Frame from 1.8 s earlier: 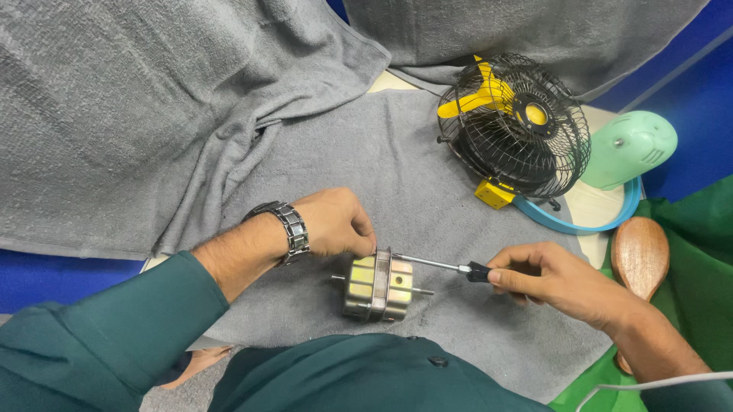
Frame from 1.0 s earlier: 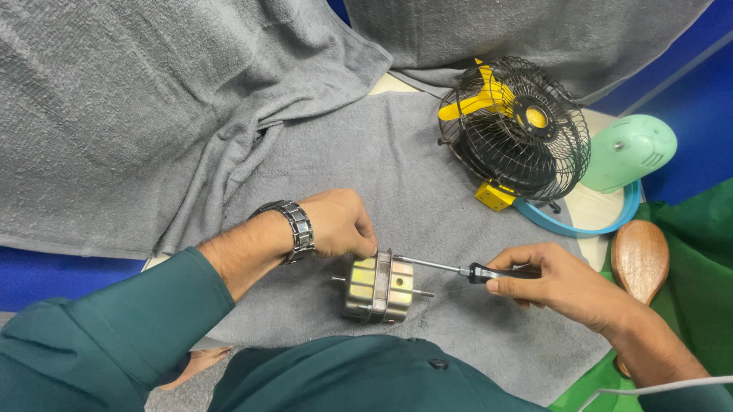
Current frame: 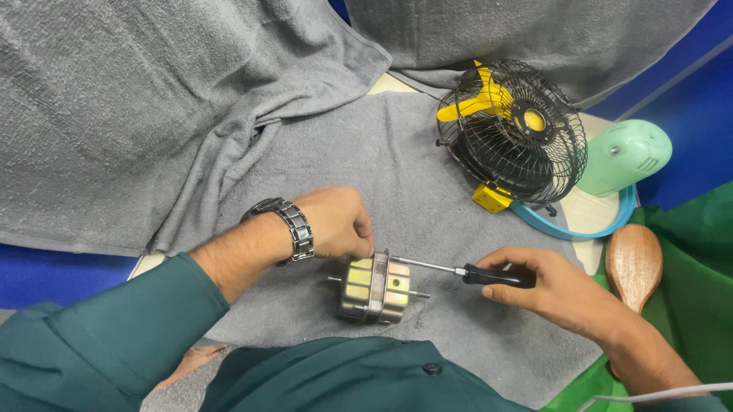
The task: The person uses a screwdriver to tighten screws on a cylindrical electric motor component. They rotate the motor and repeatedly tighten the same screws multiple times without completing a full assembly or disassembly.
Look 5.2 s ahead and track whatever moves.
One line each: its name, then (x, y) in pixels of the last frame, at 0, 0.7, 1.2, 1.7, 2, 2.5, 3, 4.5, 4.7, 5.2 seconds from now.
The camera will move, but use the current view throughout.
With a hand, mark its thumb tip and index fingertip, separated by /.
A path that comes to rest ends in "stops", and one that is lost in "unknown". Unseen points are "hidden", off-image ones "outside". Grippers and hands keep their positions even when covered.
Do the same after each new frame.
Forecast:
left hand: (366, 253)/(365, 248) (365, 253)/(365, 247) (364, 251)/(362, 246) (362, 256)/(359, 249) (360, 257)/(360, 251) (362, 259)/(361, 255) (361, 252)/(362, 249) (367, 255)/(367, 250) (375, 282)/(368, 250) (359, 251)/(357, 252)
right hand: (481, 295)/(478, 274) (482, 291)/(472, 266) (482, 286)/(472, 267) (480, 288)/(472, 270) (480, 288)/(471, 271) (477, 286)/(469, 278) (477, 286)/(473, 288) (476, 298)/(468, 289) (473, 295)/(468, 275) (467, 290)/(461, 262)

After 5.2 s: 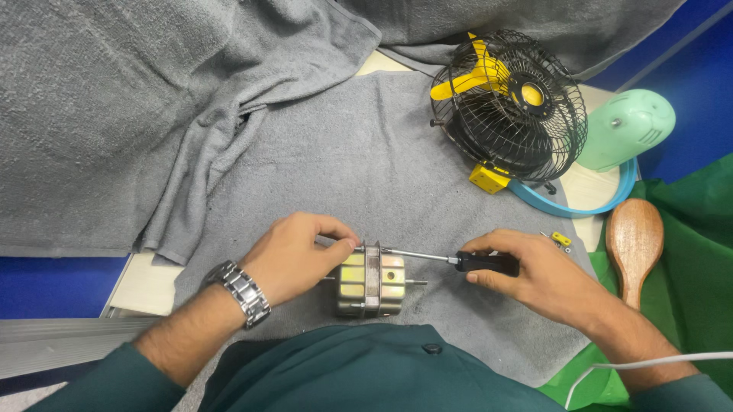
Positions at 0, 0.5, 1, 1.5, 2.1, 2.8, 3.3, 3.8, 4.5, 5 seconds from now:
metal electric motor: (371, 283) (374, 281) (375, 280) (373, 280) (372, 280) (371, 283) (374, 279) (364, 245) (379, 245) (379, 245)
black-handled screwdriver: (454, 260) (455, 260) (456, 261) (455, 257) (455, 249) (453, 254) (456, 262) (450, 277) (442, 297) (437, 300)
left hand: (355, 244)/(353, 245) (363, 247)/(357, 240) (364, 245)/(361, 241) (359, 247)/(355, 245) (359, 244)/(356, 241) (354, 249)/(352, 247) (377, 304)/(360, 245) (370, 243)/(369, 214) (396, 234)/(387, 218) (394, 227)/(387, 219)
right hand: (466, 280)/(460, 251) (467, 280)/(460, 254) (469, 282)/(462, 256) (470, 276)/(462, 252) (471, 265)/(465, 238) (466, 264)/(464, 249) (470, 285)/(469, 264) (459, 300)/(457, 285) (448, 321)/(445, 305) (439, 322)/(437, 307)

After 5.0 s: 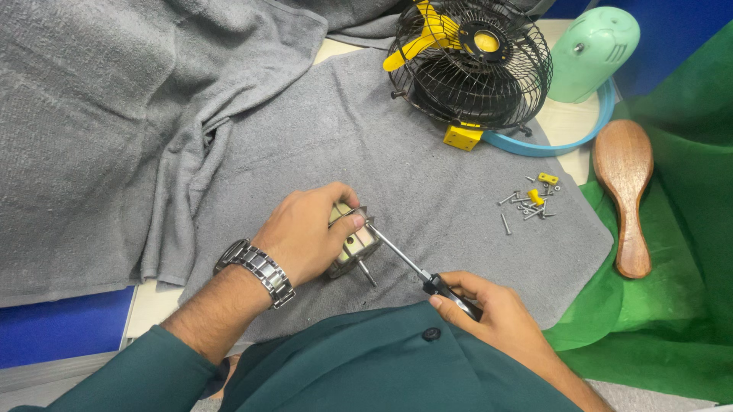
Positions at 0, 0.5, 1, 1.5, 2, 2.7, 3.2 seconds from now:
right hand: (431, 299)/(430, 284) (428, 300)/(431, 292) (430, 299)/(431, 299) (431, 301)/(435, 297) (426, 306)/(434, 302) (427, 302)/(424, 312) (427, 305)/(436, 302)

